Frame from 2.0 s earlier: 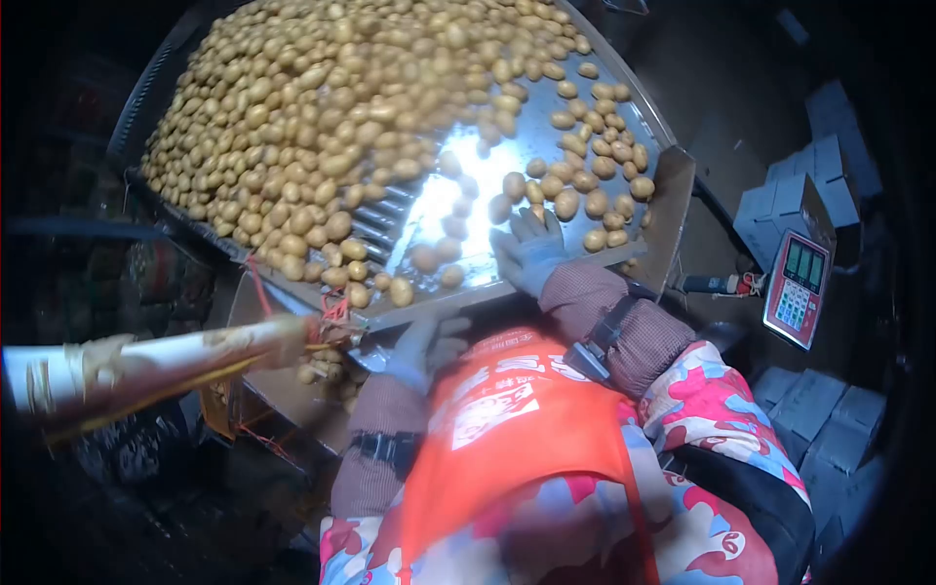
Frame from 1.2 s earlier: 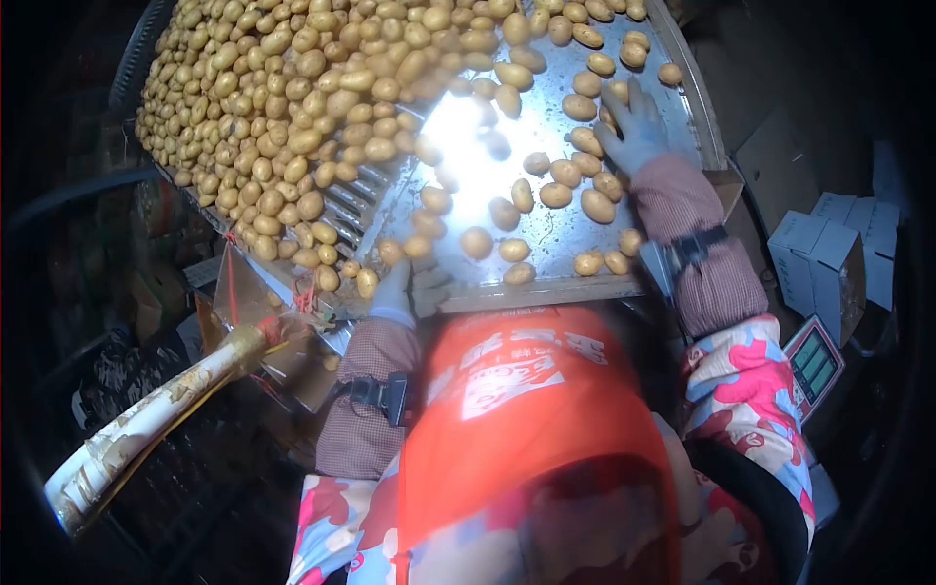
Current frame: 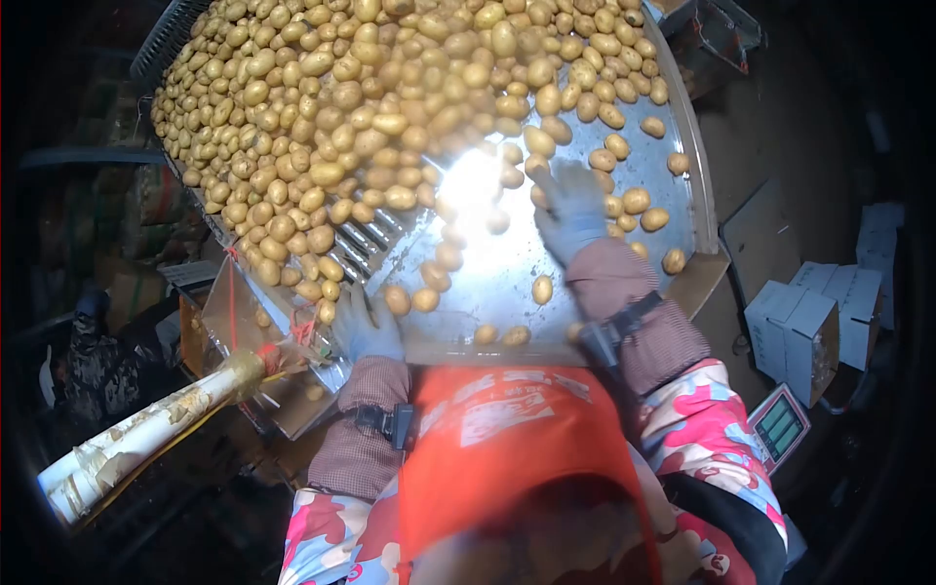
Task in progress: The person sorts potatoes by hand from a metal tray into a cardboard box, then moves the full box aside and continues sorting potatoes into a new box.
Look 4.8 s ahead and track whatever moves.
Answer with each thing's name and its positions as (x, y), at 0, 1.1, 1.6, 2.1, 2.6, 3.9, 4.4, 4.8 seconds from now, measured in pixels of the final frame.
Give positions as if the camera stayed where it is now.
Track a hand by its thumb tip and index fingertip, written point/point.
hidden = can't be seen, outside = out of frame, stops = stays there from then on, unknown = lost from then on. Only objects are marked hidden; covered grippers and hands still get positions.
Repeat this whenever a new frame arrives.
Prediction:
round yellow potato: hidden hidden hidden hidden (451, 332) (451, 332) (401, 359) (381, 401)
oval yellow potato: hidden hidden hidden hidden hidden (431, 239) (418, 266) (385, 361)
left hand: (379, 300)/(356, 285) (374, 296)/(356, 280) (375, 297)/(357, 281) (373, 298)/(357, 281) (379, 302)/(358, 285) (396, 332)/(392, 309) (393, 341)/(403, 328) (371, 378)/(378, 358)
right hand: (542, 210)/(540, 182) (595, 28)/(602, 14) (544, 117)/(542, 88) (527, 83)/(522, 65) (505, 321)/(489, 273) (500, 243)/(472, 223) (430, 252)/(411, 223) (383, 338)/(372, 307)

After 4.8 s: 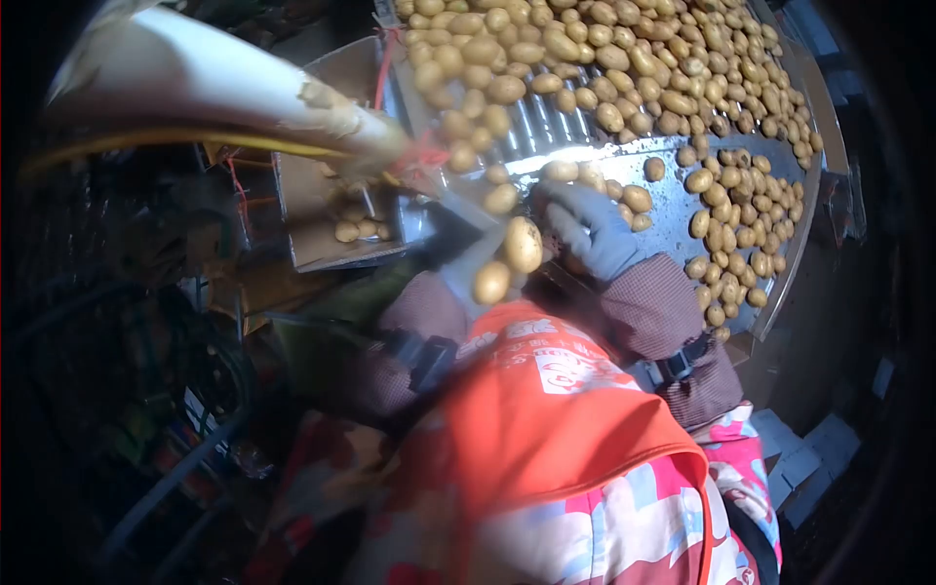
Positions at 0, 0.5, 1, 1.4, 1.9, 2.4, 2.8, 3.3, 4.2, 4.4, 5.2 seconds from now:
oval yellow potato: hidden (582, 189) (346, 193) (237, 213) hidden hidden hidden hidden hidden hidden hidden
round yellow potato: hidden hidden hidden (579, 259) (579, 259) (579, 259) (579, 259) (579, 259) (516, 274) (366, 241) hidden
left hand: (500, 252)/(510, 237) (391, 213)/(409, 212) (238, 222)/(250, 215) (234, 190)/(249, 187) (528, 204)/(543, 220) (535, 190)/(548, 216) (517, 190)/(539, 214) (527, 191)/(543, 215) (547, 275)/(552, 267) (356, 219)/(389, 217) (512, 259)/(520, 259)
right hand: (560, 220)/(563, 185) (564, 206)/(579, 170) (579, 264)/(572, 248) (756, 282)/(773, 273) (655, 259)/(662, 232) (727, 189)/(745, 167) (674, 334)/(692, 306) (715, 286)/(722, 267) (707, 270)/(705, 260) (726, 256)/(737, 242) (617, 283)/(613, 242)

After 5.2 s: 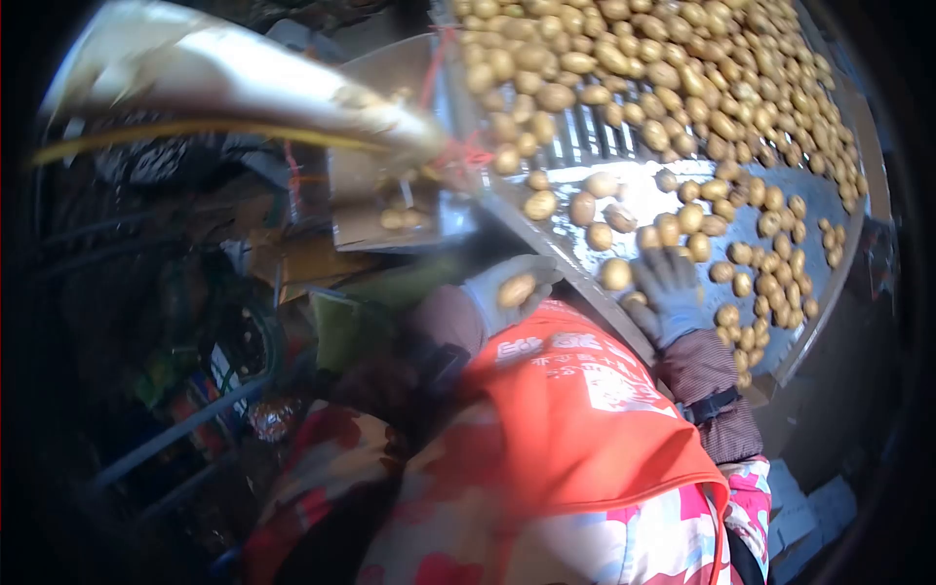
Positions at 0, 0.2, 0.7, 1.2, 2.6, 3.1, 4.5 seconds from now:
blemished brownish potato: (516, 290) (456, 283) hidden hidden hidden hidden hidden
left hand: (540, 265)/(549, 265) (454, 246)/(465, 250) (409, 195)/(431, 210) (579, 205)/(592, 231) (656, 248)/(656, 243) (447, 295)/(442, 290) (674, 225)/(681, 221)
right hand: (642, 303)/(644, 261) (679, 258)/(681, 228) (635, 282)/(650, 251) (774, 302)/(793, 289) (754, 367)/(778, 360) (709, 288)/(717, 275) (708, 180)/(708, 150)

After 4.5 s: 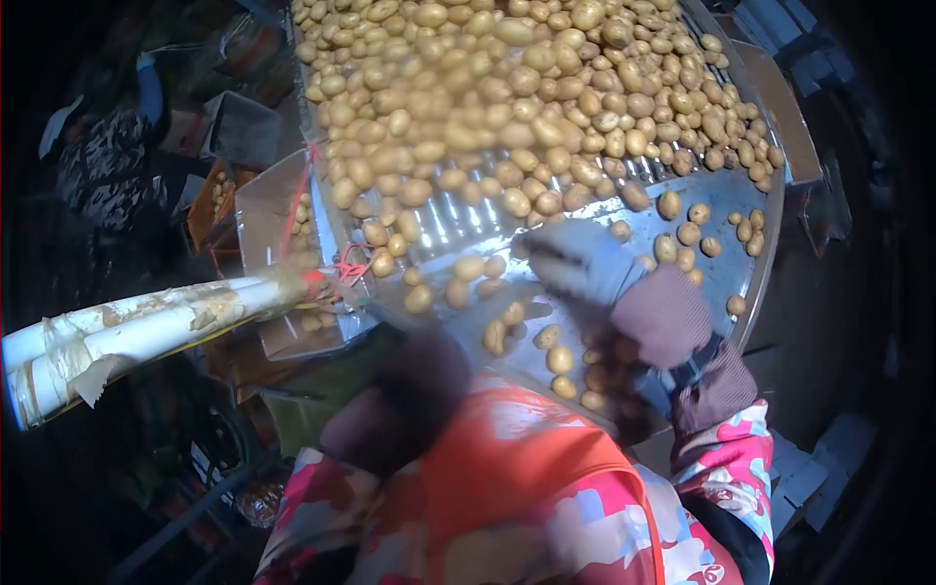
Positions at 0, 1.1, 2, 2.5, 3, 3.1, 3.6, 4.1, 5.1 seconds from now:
yellow potato: hidden hidden hidden (271, 391) (204, 358) hidden hidden hidden hidden
left hand: (514, 310)/(531, 297) (404, 290)/(417, 297) (227, 307)/(240, 305) (253, 374)/(268, 369) (199, 350)/(208, 344) (243, 357)/(252, 351) (418, 381)/(432, 373) (463, 310)/(473, 317) (483, 377)/(498, 359)
right hand: (560, 244)/(559, 211) (452, 158)/(431, 134) (464, 330)/(455, 312) (444, 359)/(426, 330) (447, 371)/(438, 344) (451, 369)/(440, 344) (647, 337)/(673, 310) (604, 388)/(616, 368) (618, 362)/(620, 346)

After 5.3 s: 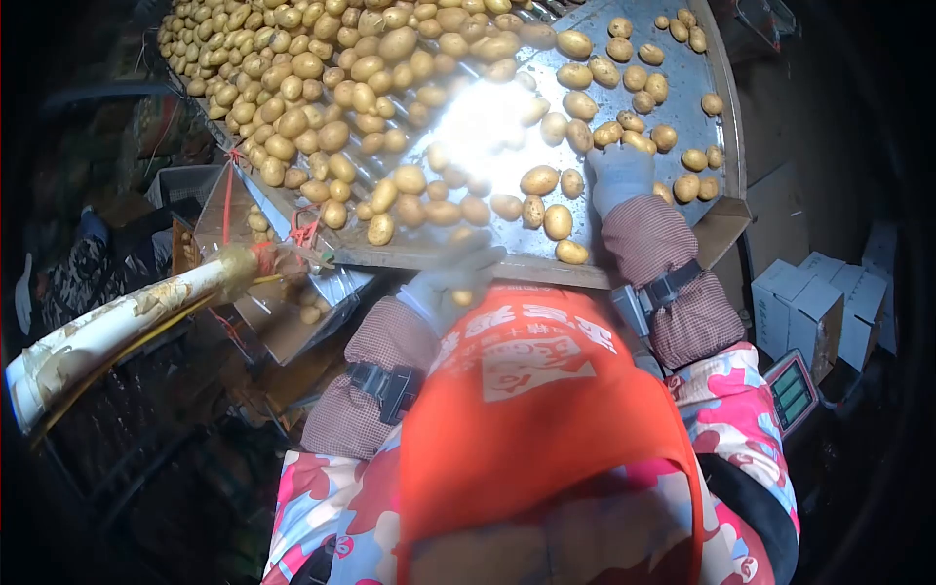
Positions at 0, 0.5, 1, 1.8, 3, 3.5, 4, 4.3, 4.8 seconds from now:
small yellow potato: (462, 297) (344, 325) hidden hidden hidden hidden hidden hidden hidden
left hand: (474, 268)/(486, 241) (331, 296)/(344, 309) (355, 287)/(360, 275) (387, 211)/(376, 198) (406, 142)/(407, 134) (457, 135)/(451, 127) (553, 186)/(560, 175) (485, 80)/(498, 55) (537, 94)/(534, 73)
right hand: (598, 176)/(594, 157) (588, 193)/(587, 165) (531, 176)/(508, 143) (562, 240)/(548, 205) (561, 238)/(549, 204) (569, 238)/(557, 205) (570, 236)/(562, 203) (574, 236)/(568, 206) (585, 234)/(579, 205)

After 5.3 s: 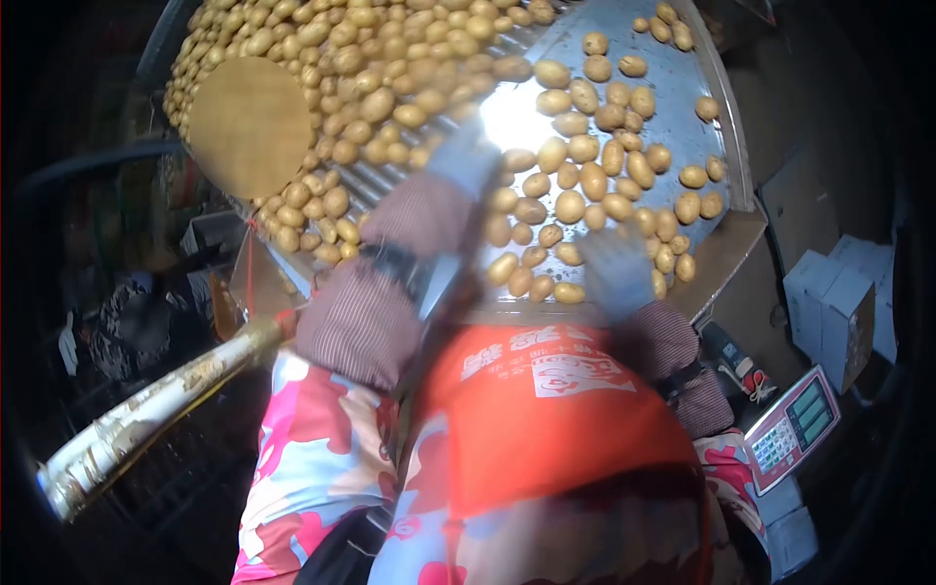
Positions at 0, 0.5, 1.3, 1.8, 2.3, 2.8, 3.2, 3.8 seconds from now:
left hand: (500, 155)/(491, 142) (379, 358)/(388, 357) (393, 362)/(414, 353) (469, 300)/(489, 302) (299, 433)/(298, 432) (372, 346)/(395, 343) (432, 271)/(453, 269) (426, 264)/(449, 269)
right hand: (596, 261)/(586, 240) (460, 221)/(455, 193) (541, 235)/(521, 204) (439, 268)/(449, 255) (474, 315)/(444, 292) (480, 311)/(469, 282) (642, 281)/(645, 259) (582, 239)/(580, 194)

